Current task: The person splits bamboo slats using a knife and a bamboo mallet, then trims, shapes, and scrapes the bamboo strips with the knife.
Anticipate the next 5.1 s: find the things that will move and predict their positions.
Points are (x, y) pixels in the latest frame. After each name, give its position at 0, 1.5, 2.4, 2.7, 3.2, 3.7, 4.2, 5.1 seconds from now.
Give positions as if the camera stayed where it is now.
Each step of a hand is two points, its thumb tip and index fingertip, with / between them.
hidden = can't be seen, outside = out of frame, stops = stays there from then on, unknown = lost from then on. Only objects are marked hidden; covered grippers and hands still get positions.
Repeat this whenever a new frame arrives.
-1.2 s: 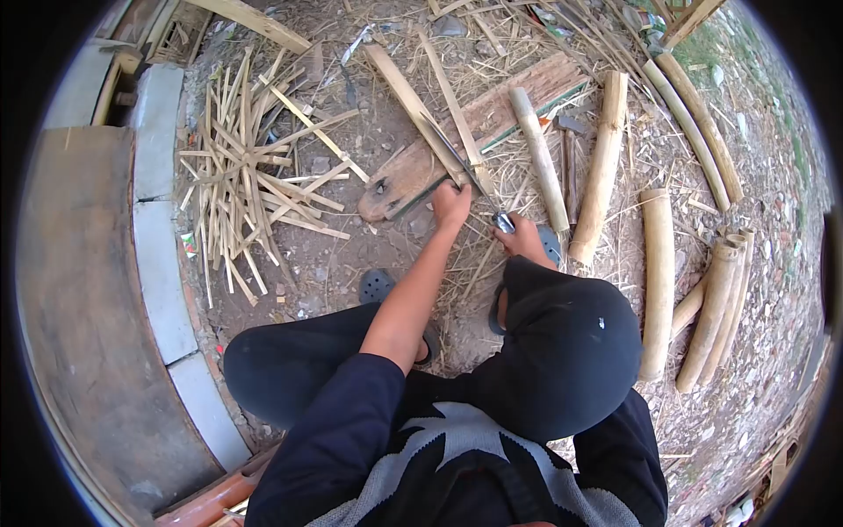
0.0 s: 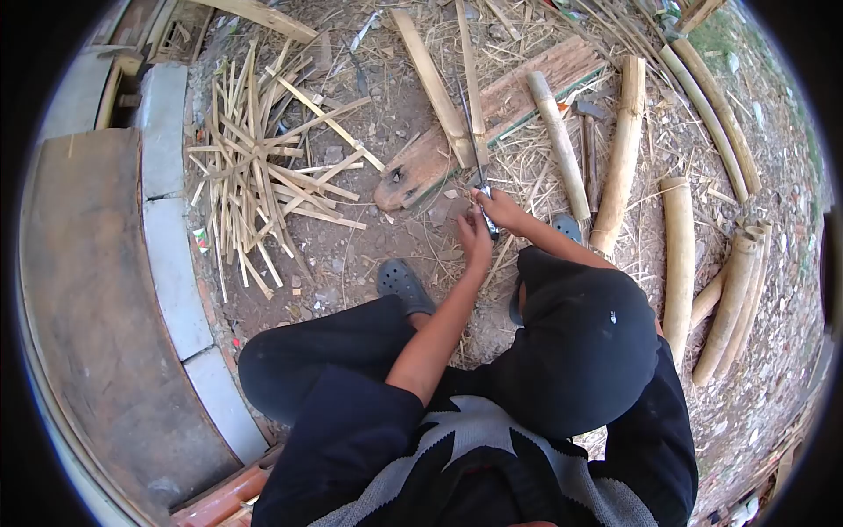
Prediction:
long knife with white-wrapped handle: (477, 161) (487, 157) (472, 149) (470, 156) (468, 159) (465, 152) stops
partly split V-shaped bamboo slat: (433, 84) (433, 84) (443, 114) (449, 128) (442, 106) (434, 80) stops
pale round bamboo mallet: (560, 144) (560, 144) (560, 144) (560, 144) (560, 144) (560, 144) (558, 134) (575, 31)
left hand: (477, 207)/(473, 215) (490, 192)/(496, 200) (464, 159)/(457, 166) (460, 158)/(451, 166) (456, 162)/(440, 165) (474, 200)/(474, 209) (469, 188)/(479, 213) (475, 193)/(484, 213)
right hand: (473, 191)/(481, 206) (487, 180)/(497, 195) (477, 185)/(493, 196) (468, 186)/(480, 202) (466, 186)/(476, 209) (468, 185)/(466, 207) (556, 160)/(581, 149) (510, 87)/(542, 60)

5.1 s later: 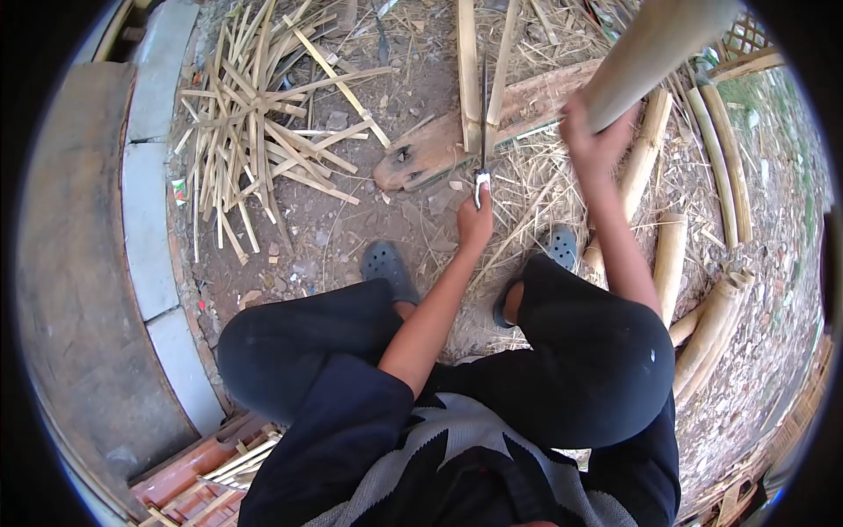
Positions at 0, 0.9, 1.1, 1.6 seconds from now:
long knife with white-wrapped handle: (483, 142) (494, 159) (495, 145) (496, 145)
pale round bamboo mallet: (639, 63) (520, 131) (554, 84) (558, 109)
right hand: (567, 99)/(602, 81) (553, 185)/(570, 165) (567, 154)/(588, 138) (576, 169)/(595, 153)

